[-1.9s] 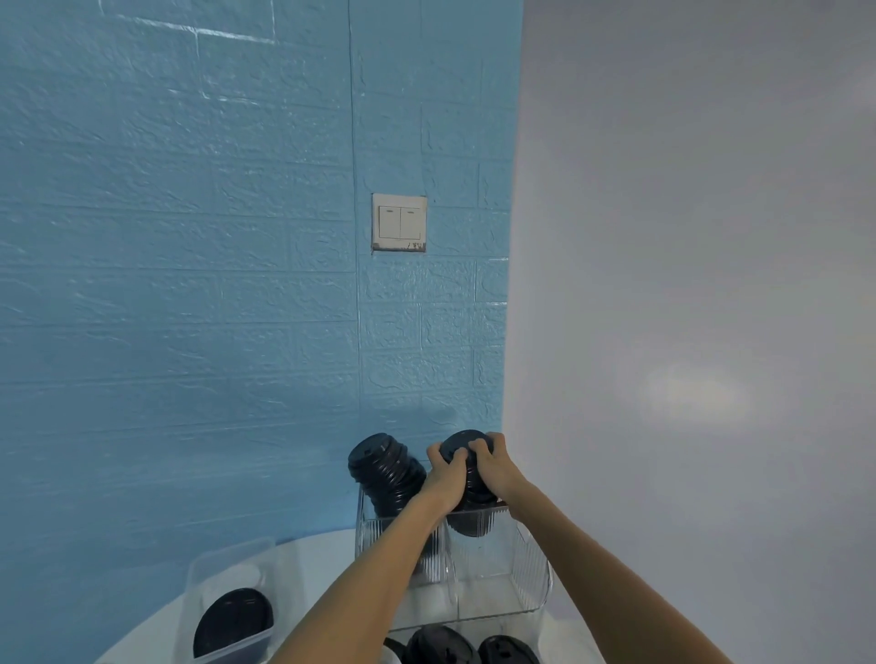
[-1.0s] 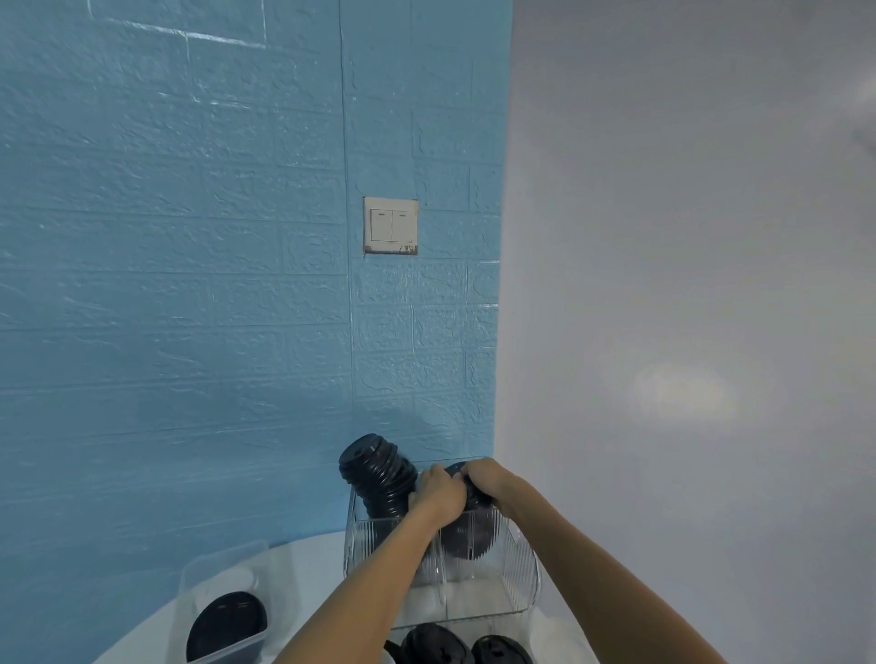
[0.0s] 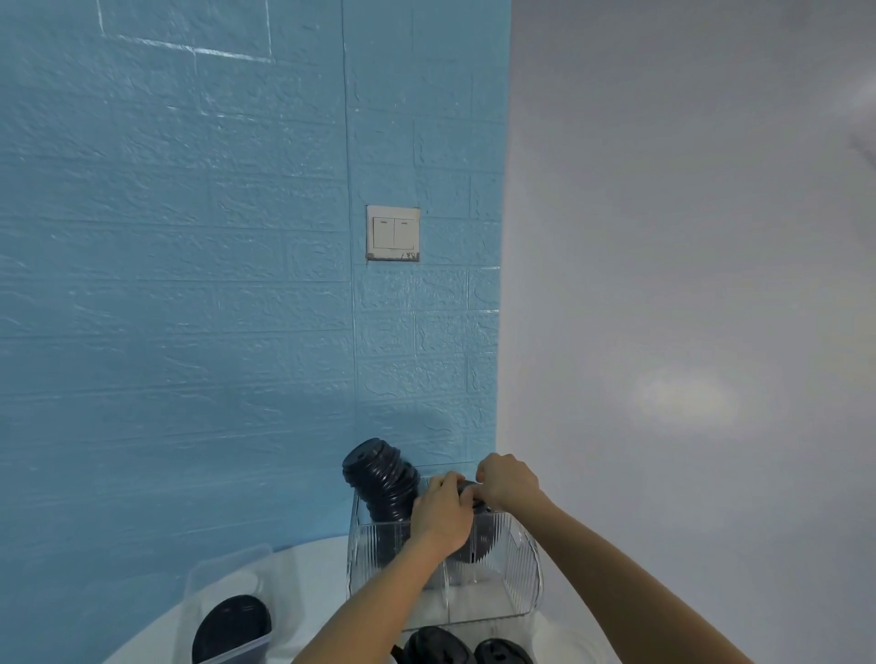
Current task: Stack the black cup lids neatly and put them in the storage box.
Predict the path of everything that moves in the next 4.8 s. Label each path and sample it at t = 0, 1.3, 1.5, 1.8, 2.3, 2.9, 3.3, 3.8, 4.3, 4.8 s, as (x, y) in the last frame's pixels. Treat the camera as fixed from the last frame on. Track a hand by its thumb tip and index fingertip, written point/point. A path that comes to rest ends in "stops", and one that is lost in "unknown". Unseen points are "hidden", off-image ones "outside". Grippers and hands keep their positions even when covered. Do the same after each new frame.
stack of black cup lids: (475, 528) (471, 542) (471, 544) (471, 542) (470, 542) (469, 538) (469, 541) stops
left hand: (466, 484)/(463, 478) (447, 502)/(450, 469) (449, 504)/(452, 471) (451, 498)/(455, 477) (459, 502)/(455, 489) (453, 500)/(462, 494) (453, 506)/(458, 516) (437, 457)/(428, 437) (371, 478)/(365, 444) outside/(299, 660)
right hand: (475, 487)/(485, 483) (459, 491)/(468, 470) (463, 487)/(467, 471) (458, 481)/(470, 485) (466, 481)/(479, 480) (475, 501)/(480, 479) (476, 498)/(474, 503) (450, 445)/(462, 422) (428, 506)/(440, 449) outside/(457, 654)

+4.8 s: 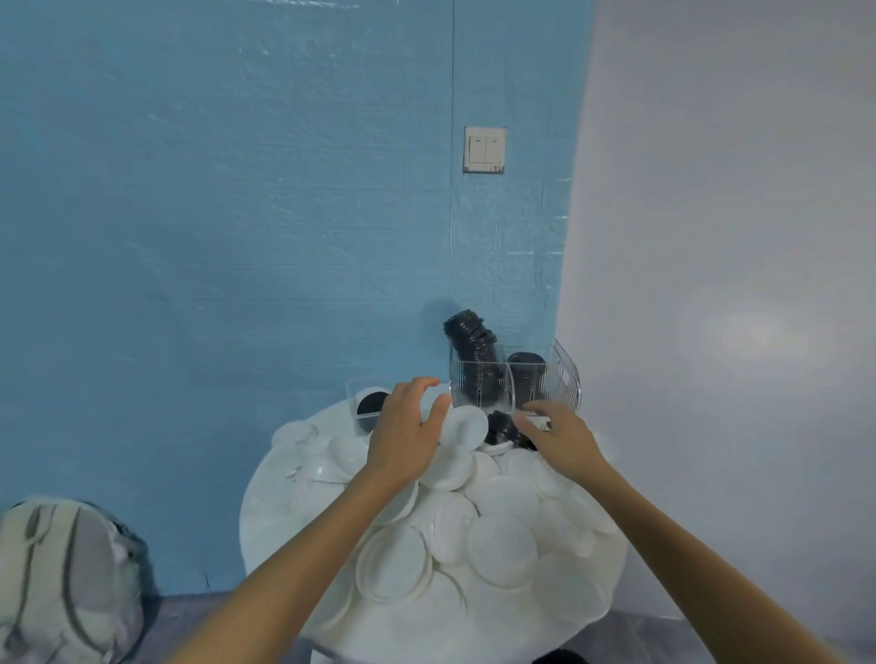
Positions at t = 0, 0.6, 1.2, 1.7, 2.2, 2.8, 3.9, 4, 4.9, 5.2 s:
black cup lid, built into a small stack: (501, 426) (503, 425) (473, 400) (440, 407) (432, 409) (432, 408) (411, 400) (414, 400) (427, 401) (443, 402)
black cup lid: hidden hidden hidden (504, 429) (496, 426) (499, 392) hidden hidden hidden hidden
black cup lid: hidden hidden hidden hidden (484, 433) (484, 433) (484, 433) (483, 433) (453, 351) (441, 381)
left hand: (442, 393)/(439, 379) (438, 392)/(437, 380) (503, 427)/(469, 358) (471, 405)/(434, 372) (461, 405)/(427, 375) (463, 403)/(426, 372) (439, 404)/(411, 374) (441, 405)/(414, 375) (459, 405)/(417, 359) (473, 412)/(436, 361)
right hand: (515, 416)/(521, 409) (490, 426)/(509, 406) (464, 426)/(463, 358) (514, 405)/(502, 397) (483, 436)/(486, 417) (496, 383)/(500, 374) (486, 420)/(483, 419) (473, 419)/(481, 421) (450, 373)/(457, 353) (430, 415)/(431, 378)

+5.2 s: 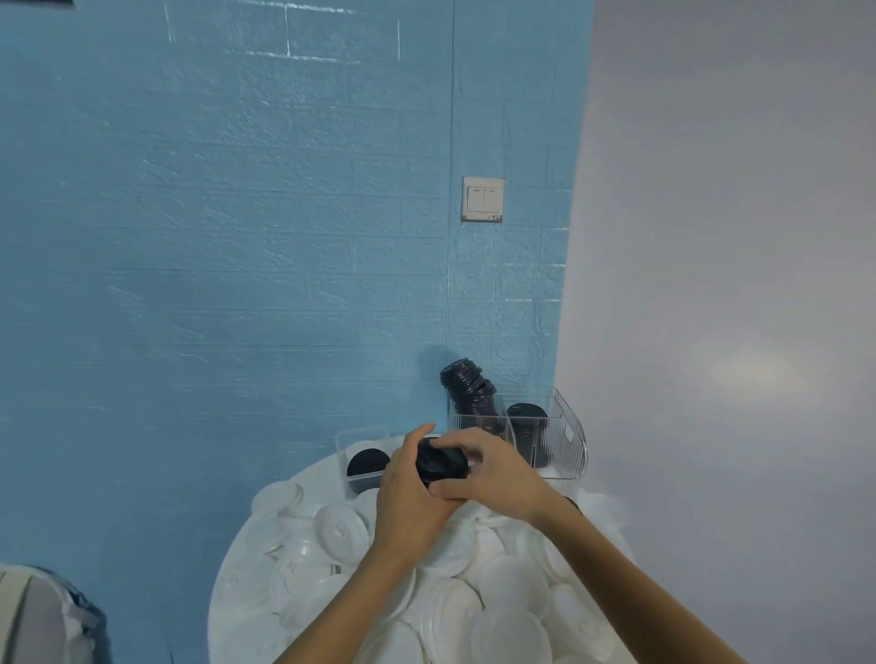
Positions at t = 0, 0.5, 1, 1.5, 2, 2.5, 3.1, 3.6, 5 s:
black cup lid, built into a small stack: (442, 470) (463, 472) (459, 471) (452, 470) (417, 471) (321, 449) (287, 454) (317, 444) (536, 361)
black cup lid: (571, 504) (556, 511) (545, 503) (551, 464) (408, 457) hidden hidden hidden hidden
black cup lid: (367, 467) (367, 467) (367, 467) (367, 467) (367, 467) (367, 467) (355, 461) (351, 398) hidden
left hand: (476, 488)/(435, 426) (497, 491)/(465, 454) (491, 490)/(461, 452) (483, 492)/(454, 452) (452, 491)/(412, 434) (361, 463)/(320, 430) (325, 465)/(286, 437) (353, 457)/(314, 424) (557, 364)/(527, 335)
right hand: (430, 492)/(430, 447) (546, 513)/(560, 506) (524, 506)/(547, 490) (525, 468)/(536, 468) (399, 480)/(400, 449) (358, 430)/(360, 427) (348, 472)/(361, 456) (351, 383)/(360, 381) (544, 335)/(535, 347)

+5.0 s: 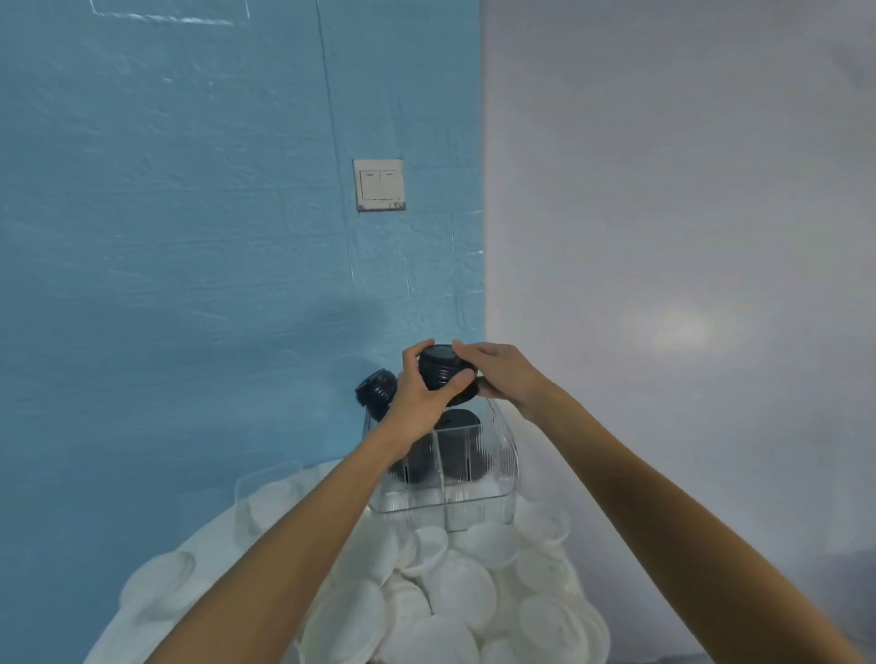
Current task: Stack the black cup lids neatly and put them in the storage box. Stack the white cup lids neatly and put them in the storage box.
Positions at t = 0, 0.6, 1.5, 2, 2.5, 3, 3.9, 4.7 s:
black cup lid, built into a small stack: (446, 374) (451, 386) (457, 403) (457, 407) (452, 415) stops
left hand: (471, 374)/(436, 342) (472, 394)/(443, 364) (478, 414)/(448, 387) (477, 420)/(439, 389) (457, 389)/(430, 353) (357, 417)/(318, 385) outside outside
right hand: (453, 342)/(448, 355) (459, 374)/(457, 379) (463, 398)/(466, 399) (459, 402)/(461, 406) (430, 359)/(439, 355) (359, 415)/(363, 394) outside outside

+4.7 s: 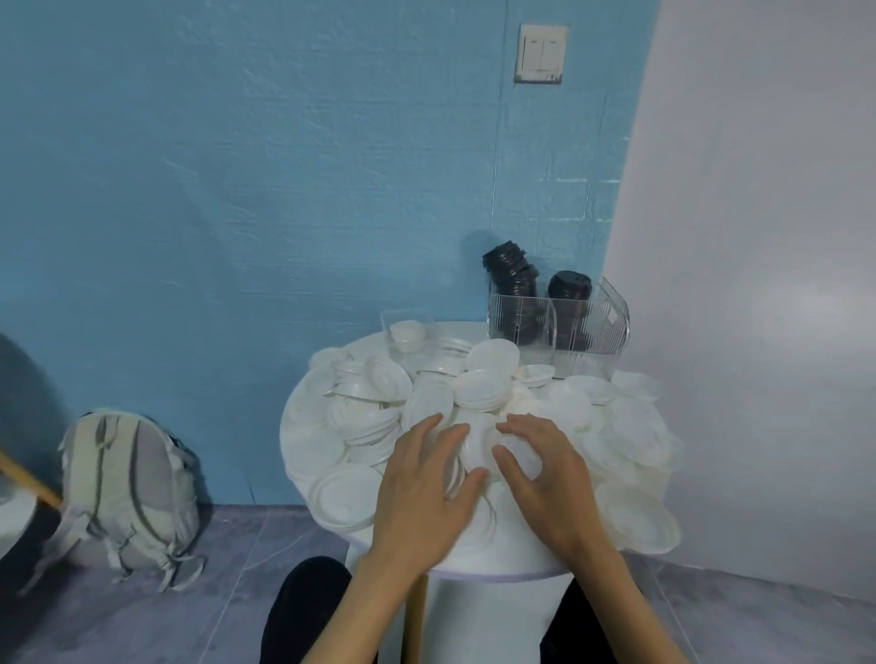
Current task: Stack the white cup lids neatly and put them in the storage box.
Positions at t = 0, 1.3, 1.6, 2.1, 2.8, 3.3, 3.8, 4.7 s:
white cup lid, built into a small stack: (517, 455) (544, 431) (486, 421) (451, 431) (455, 433) (466, 428) (465, 426) (447, 423)
white cup lid: hidden (528, 464) (528, 463) (529, 461) (470, 422) hidden hidden hidden
left hand: (481, 467)/(466, 424) (537, 483)/(505, 394) (521, 447)/(488, 367) (484, 449)/(460, 391) (494, 455)/(431, 354) (519, 459)/(469, 376) (510, 446)/(473, 386) (487, 440)/(445, 380)
right hand: (498, 451)/(498, 430) (545, 418)/(527, 395) (502, 387)/(469, 382) (501, 490)/(524, 430) (446, 454)/(464, 397) (460, 432)/(472, 386) (471, 417)/(493, 370) (515, 481)/(534, 469)

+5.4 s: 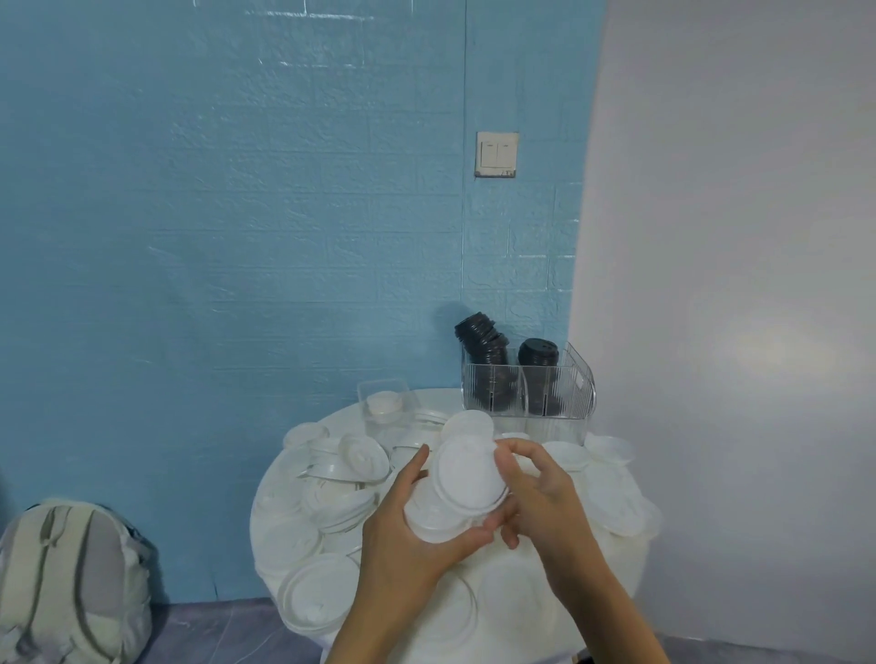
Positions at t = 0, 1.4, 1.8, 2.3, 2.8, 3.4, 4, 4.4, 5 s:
white cup lid, built into a small stack: (434, 515) (429, 492) (438, 496) (434, 505) (433, 496) (441, 503) (432, 490) (428, 490) (417, 475)
white cup lid: (515, 598) (515, 598) (510, 492) (442, 485) hidden hidden hidden hidden hidden
white cup lid: (468, 426) (468, 426) (468, 426) (468, 426) (468, 426) (468, 426) (470, 428) (466, 427) (429, 426)
left hand: (495, 538)/(430, 448) (470, 515)/(429, 461) (477, 516)/(436, 465) (473, 525)/(431, 452) (479, 520)/(434, 457) (486, 531)/(440, 468) (482, 517)/(431, 460) (476, 521)/(423, 459) (467, 487)/(400, 429)
right hand: (497, 449)/(492, 453) (497, 575)/(502, 556) (486, 500)/(495, 472) (421, 502)/(438, 451) (429, 484)/(432, 457) (429, 503)/(445, 456) (483, 411)/(499, 414) (480, 429)/(498, 432) (449, 435)/(435, 427)

